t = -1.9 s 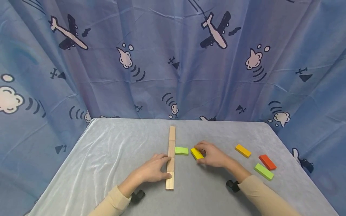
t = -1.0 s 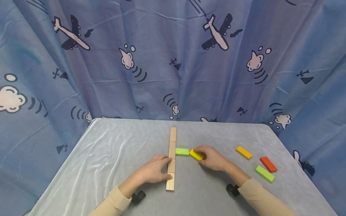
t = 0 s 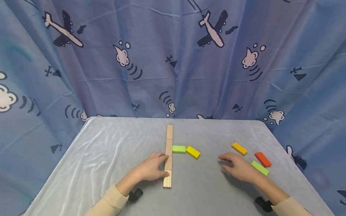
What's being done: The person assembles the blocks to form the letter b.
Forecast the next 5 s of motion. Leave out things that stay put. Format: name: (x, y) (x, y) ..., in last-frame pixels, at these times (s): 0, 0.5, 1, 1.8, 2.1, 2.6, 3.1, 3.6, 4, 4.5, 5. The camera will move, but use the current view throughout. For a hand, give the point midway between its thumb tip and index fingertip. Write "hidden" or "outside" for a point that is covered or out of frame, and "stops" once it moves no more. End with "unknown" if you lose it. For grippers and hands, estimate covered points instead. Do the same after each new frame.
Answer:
light green block: (261, 168) (260, 168) (258, 167) (258, 169) (254, 168) (239, 165) (221, 163) (212, 164) (204, 165) (199, 165) (199, 166)
right hand: (224, 163) (242, 165) (256, 165) (260, 168) (256, 167) (241, 165) (225, 163) (214, 164) (207, 165) (203, 167) (203, 166)

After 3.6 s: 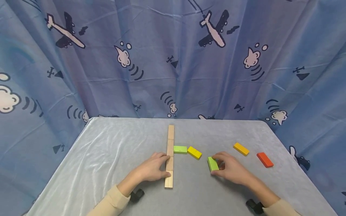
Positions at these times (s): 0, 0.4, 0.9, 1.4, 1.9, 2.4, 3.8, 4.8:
light green block: (213, 165) (205, 166) (201, 166) stops
orange block: (241, 149) (241, 149) (241, 149) (241, 149) (241, 149) (241, 149) (239, 148) (232, 150)
right hand: (216, 165) (209, 166) (205, 167) (205, 166) (215, 167) (231, 159) (244, 149) (234, 150)

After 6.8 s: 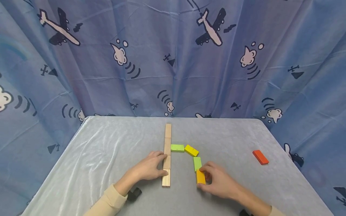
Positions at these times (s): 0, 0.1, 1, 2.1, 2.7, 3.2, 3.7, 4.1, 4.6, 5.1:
red block: (261, 157) (261, 157) (261, 157) (261, 157) (261, 157) (261, 157) (259, 157) (259, 156) (247, 154) (231, 154)
right hand: (203, 178) (202, 180) (203, 184) (217, 172) (241, 160) (258, 154) (266, 155) (265, 157) (253, 155) (237, 154)

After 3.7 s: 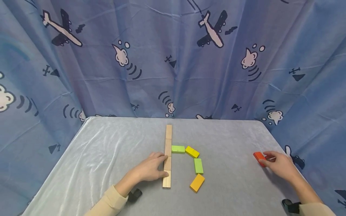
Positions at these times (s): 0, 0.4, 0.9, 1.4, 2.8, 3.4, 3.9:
red block: (261, 158) (260, 158) (248, 156) (232, 155) (188, 171) (180, 181) (179, 183)
right hand: (267, 156) (266, 159) (254, 157) (237, 156) (194, 172) (186, 183) (185, 186)

